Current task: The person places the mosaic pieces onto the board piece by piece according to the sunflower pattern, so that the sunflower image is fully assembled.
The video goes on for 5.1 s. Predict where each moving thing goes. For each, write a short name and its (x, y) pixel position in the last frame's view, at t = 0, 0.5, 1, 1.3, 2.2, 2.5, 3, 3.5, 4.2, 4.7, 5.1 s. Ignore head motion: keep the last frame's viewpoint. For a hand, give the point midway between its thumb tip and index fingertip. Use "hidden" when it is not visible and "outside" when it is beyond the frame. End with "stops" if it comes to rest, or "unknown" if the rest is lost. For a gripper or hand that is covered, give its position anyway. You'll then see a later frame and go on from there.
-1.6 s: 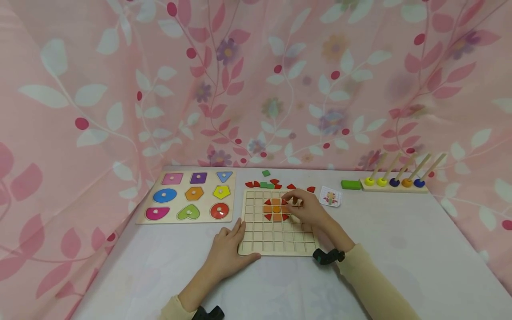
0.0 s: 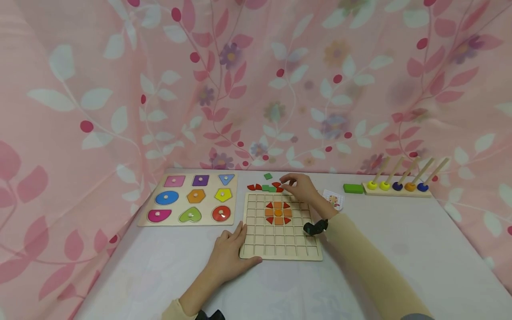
green square mosaic piece: (272, 189) (272, 189) (272, 189) (272, 188) (274, 188) (274, 188) (273, 186) (280, 194) (281, 229) stops
right hand: (280, 185) (271, 186) (270, 187) (267, 187) (274, 188) (274, 189) (273, 186) (280, 197) (281, 232) stops

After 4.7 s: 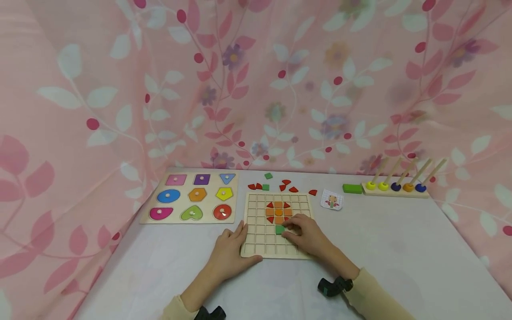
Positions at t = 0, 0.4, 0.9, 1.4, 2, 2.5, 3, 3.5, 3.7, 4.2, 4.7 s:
green square mosaic piece: (266, 187) (266, 187) (266, 187) (266, 187) (266, 187) (265, 187) (266, 187) (266, 185) (269, 189) (277, 212) (283, 234)
right hand: (280, 232) (279, 232) (278, 231) (279, 218) (270, 185) (265, 187) (263, 188) (264, 187) (267, 190) (277, 215) (281, 237)

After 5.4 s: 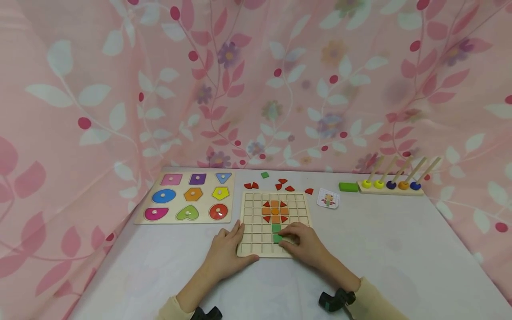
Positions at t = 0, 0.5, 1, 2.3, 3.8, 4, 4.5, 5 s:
green square mosaic piece: (265, 175) (265, 175) (265, 175) (265, 175) (265, 175) (268, 177) (276, 213) (281, 233)
right hand: (277, 241) (276, 241) (276, 240) (262, 175) (262, 175) (266, 178) (275, 215) (279, 236)

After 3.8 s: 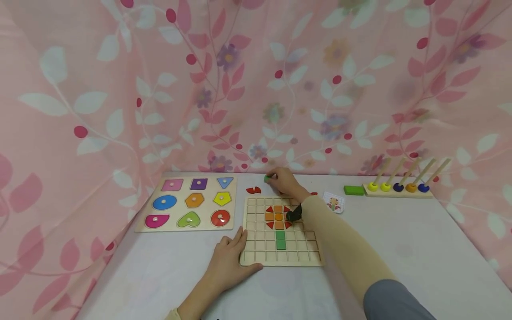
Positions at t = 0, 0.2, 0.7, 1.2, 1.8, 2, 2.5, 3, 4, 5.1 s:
green square mosaic piece: (268, 179) (271, 181) (279, 218) (285, 240) (282, 254) stops
right hand: (265, 179) (268, 182) (278, 220) (283, 243) (280, 257) (280, 260) (280, 260) (280, 260) (282, 251) (311, 184)

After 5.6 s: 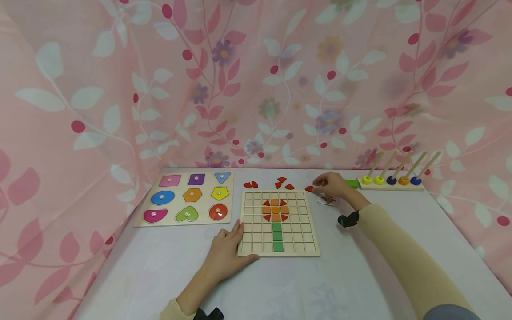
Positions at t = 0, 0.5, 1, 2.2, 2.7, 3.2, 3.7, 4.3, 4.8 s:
red quarter-circle mosaic piece: (309, 188) (307, 189) (306, 185) (290, 217) (292, 225) (291, 227) stops
right hand: (312, 188) (309, 189) (304, 187) (286, 221) (287, 228) stops

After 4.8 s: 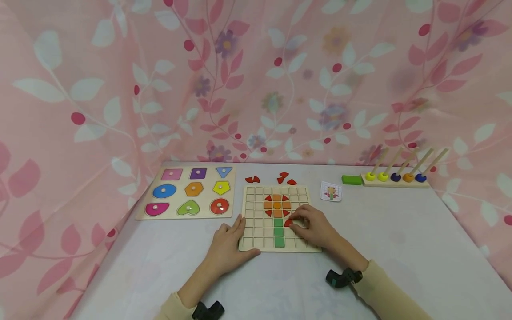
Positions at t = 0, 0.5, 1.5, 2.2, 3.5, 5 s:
red wedge mosaic piece: (284, 175) (284, 175) (284, 175) (284, 175) (290, 191) (298, 222)
right hand: (287, 225) (288, 224) (293, 178) (285, 175) (287, 194) (294, 225)

